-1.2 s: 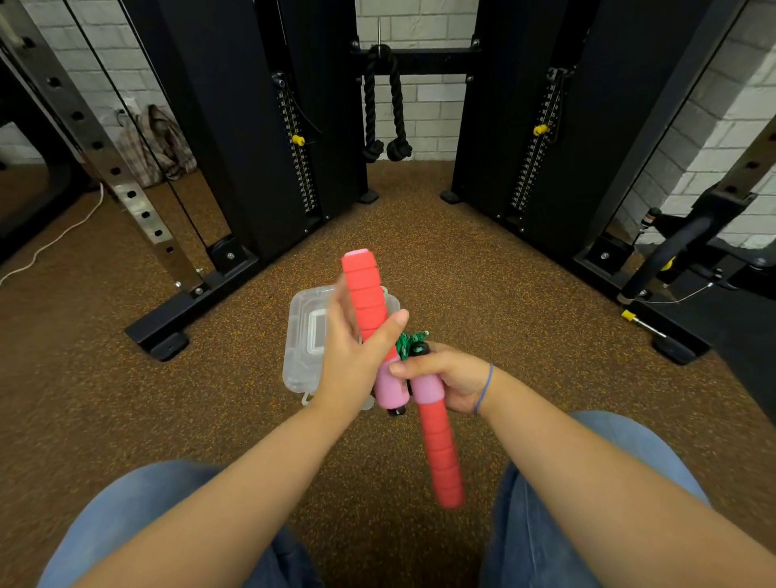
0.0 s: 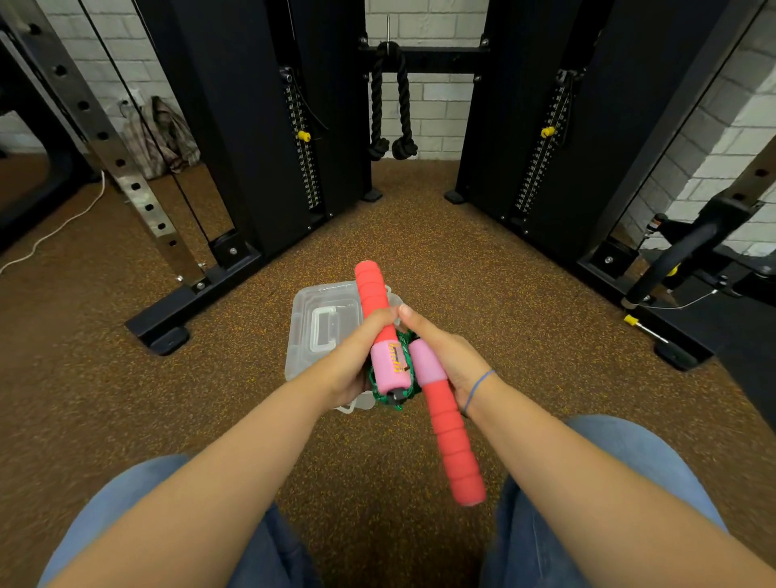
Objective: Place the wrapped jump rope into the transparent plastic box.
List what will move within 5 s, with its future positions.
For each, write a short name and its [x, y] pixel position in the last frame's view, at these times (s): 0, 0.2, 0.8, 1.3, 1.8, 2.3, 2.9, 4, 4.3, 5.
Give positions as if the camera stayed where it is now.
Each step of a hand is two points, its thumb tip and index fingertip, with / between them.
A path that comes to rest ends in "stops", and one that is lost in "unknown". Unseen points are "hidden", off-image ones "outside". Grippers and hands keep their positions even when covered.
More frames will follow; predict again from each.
green jump rope with red and pink handles: [406, 370] [405, 368] [403, 362] [427, 359] [422, 354] [421, 359] [417, 361] [408, 330] [388, 333] [366, 316]
left hand: [407, 313]/[409, 332] [401, 311]/[404, 329] [387, 296]/[387, 324] [400, 317]/[405, 315] [398, 320]/[403, 312] [392, 317]/[397, 320] [388, 316]/[393, 312] [347, 294]/[346, 317] [319, 324]/[297, 330] [297, 329]/[298, 330]
right hand: [392, 313]/[394, 340] [388, 312]/[401, 341] [368, 356]/[378, 347] [401, 341]/[395, 336] [409, 332]/[399, 319] [406, 343]/[391, 316] [399, 367]/[387, 321] [397, 345]/[402, 307] [388, 351]/[397, 319] [383, 329]/[393, 299]

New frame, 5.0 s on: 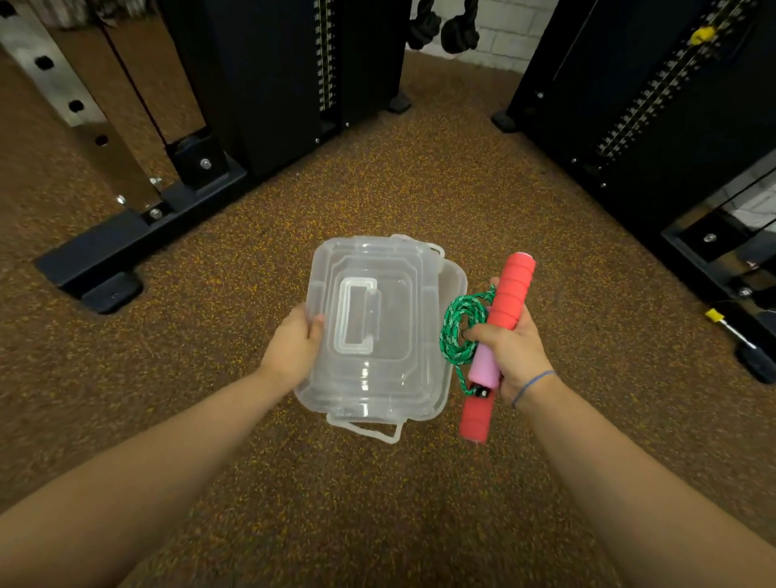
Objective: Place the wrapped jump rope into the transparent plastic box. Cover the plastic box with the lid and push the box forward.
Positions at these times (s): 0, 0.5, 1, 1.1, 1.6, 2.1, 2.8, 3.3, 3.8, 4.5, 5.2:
green jump rope with red and pink handles: [485, 343] [414, 314] [382, 331] [382, 333] [395, 341] [404, 334] [404, 334] [404, 334] [404, 334] [510, 297] [504, 302]
clear plastic lid with white handle: [372, 325] [296, 315] [292, 314] [289, 313] [314, 322] [339, 315] [392, 323] [393, 324] [393, 323] [516, 263] [517, 267]
transparent plastic box: [392, 339] [392, 339] [392, 339] [392, 339] [392, 339] [392, 339] [392, 339] [392, 339] [392, 339] [509, 288] [509, 290]
left hand: [320, 311]/[317, 309] [242, 307]/[240, 299] [232, 294]/[229, 278] [232, 294]/[226, 276] [256, 298]/[259, 285] [283, 287]/[286, 276] [343, 296]/[336, 295] [343, 313]/[320, 317] [353, 369]/[361, 389] [456, 247]/[428, 244] [449, 243]/[429, 232]
right hand: [463, 332]/[483, 285] [404, 306]/[423, 279] [375, 327]/[389, 320] [377, 329]/[393, 324] [396, 333]/[415, 332] [396, 299]/[395, 300] [398, 256]/[411, 237] [394, 250]/[417, 234] [397, 249]/[425, 259] [583, 243]/[594, 271] [585, 260]/[601, 277]

